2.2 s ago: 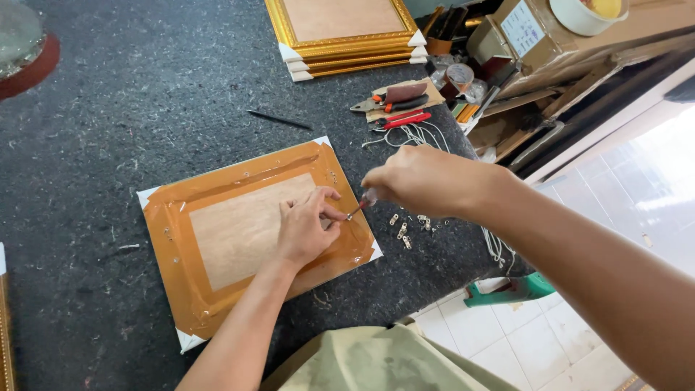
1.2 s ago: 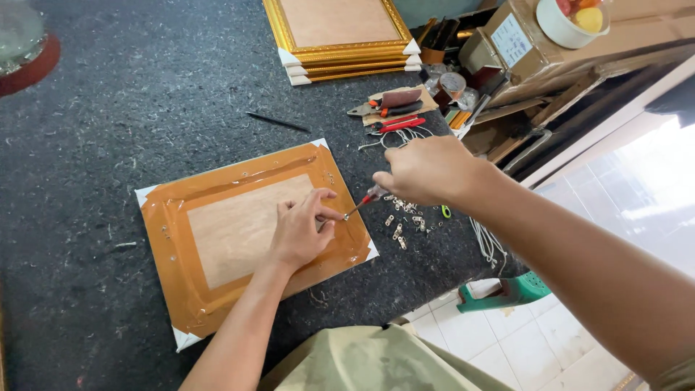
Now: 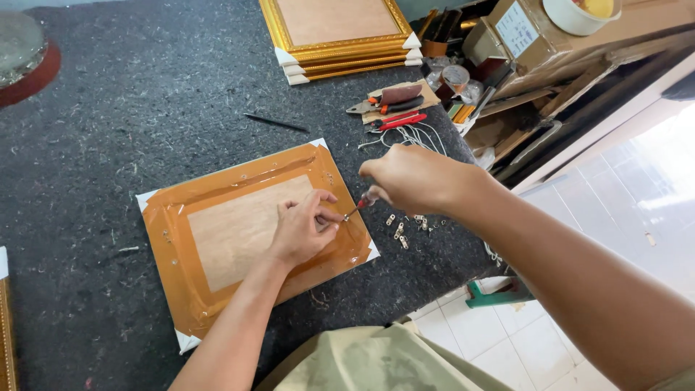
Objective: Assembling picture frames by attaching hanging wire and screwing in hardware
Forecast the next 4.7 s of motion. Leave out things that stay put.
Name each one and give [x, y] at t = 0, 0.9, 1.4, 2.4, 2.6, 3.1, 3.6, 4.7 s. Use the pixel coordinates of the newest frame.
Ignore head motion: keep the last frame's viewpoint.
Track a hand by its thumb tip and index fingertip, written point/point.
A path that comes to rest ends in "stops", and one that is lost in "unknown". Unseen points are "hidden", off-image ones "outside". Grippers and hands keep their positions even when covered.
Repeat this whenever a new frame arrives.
screwdriver with clear and red handle: [367, 200] [369, 195] [367, 198] [373, 195] [382, 194] [377, 199] [373, 203] [366, 199]
small metal screw: [345, 217] [345, 218] [346, 217] [352, 213] [361, 213] [357, 217] [348, 217] [346, 219]
left hand: [335, 232]/[334, 204] [336, 232]/[336, 205] [336, 233]/[337, 208] [358, 276]/[346, 216] [366, 274]/[342, 209] [367, 255]/[347, 218] [357, 245]/[345, 213] [352, 276]/[339, 220]
right hand: [374, 190]/[379, 188] [379, 170]/[388, 178] [385, 191]/[382, 189] [382, 171]/[392, 179] [399, 194]/[384, 177] [383, 181]/[397, 182] [405, 201]/[380, 198] [375, 179]/[383, 189]

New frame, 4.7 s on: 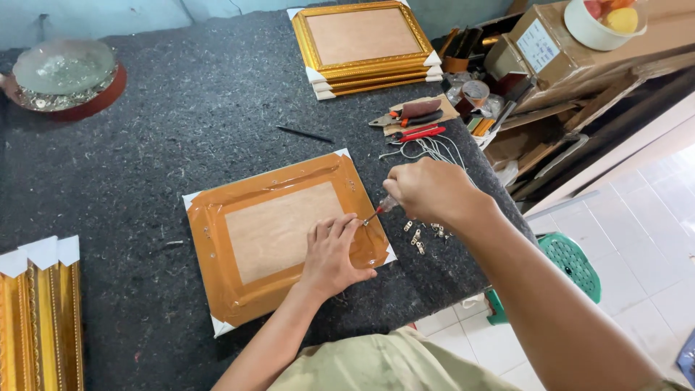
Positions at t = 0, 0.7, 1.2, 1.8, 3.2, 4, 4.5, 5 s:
right hand: [393, 187]/[401, 197] [398, 189]/[407, 199] [418, 214]/[392, 211] [396, 198]/[403, 183] [385, 198]/[408, 200] [393, 193]/[413, 197] [393, 186]/[402, 193] [414, 211]/[388, 205]

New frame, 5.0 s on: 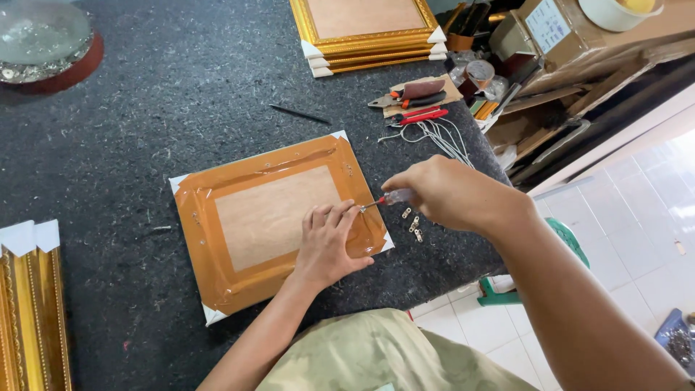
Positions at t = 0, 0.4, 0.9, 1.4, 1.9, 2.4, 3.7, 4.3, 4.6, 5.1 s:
right hand: [416, 201]/[388, 194] [398, 179]/[402, 186] [393, 190]/[392, 193] [420, 199]/[398, 180] [398, 176]/[410, 193] [398, 189]/[398, 195] [418, 189]/[399, 191] [397, 178]/[397, 171] [399, 191]/[386, 196] [415, 192]/[394, 177]

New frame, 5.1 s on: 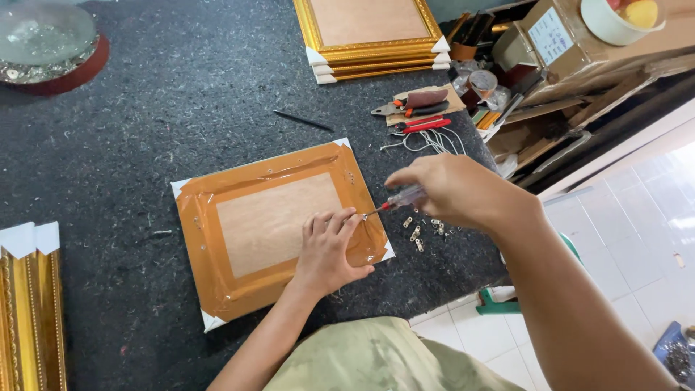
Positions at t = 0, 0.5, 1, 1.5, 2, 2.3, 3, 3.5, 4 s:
right hand: [417, 202]/[396, 186] [398, 183]/[416, 196] [395, 193]/[397, 204] [396, 195]/[401, 209] [407, 208]/[390, 205] [391, 190]/[402, 197] [400, 193]/[413, 205] [421, 198]/[397, 211] [398, 199]/[408, 189]

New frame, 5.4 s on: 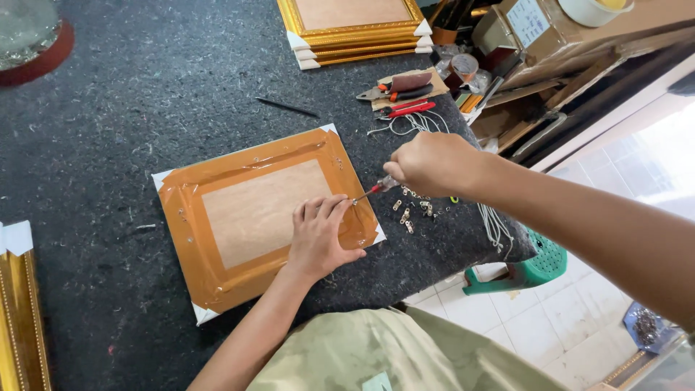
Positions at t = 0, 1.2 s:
right hand: [390, 170]/[399, 176] [399, 182]/[371, 177]

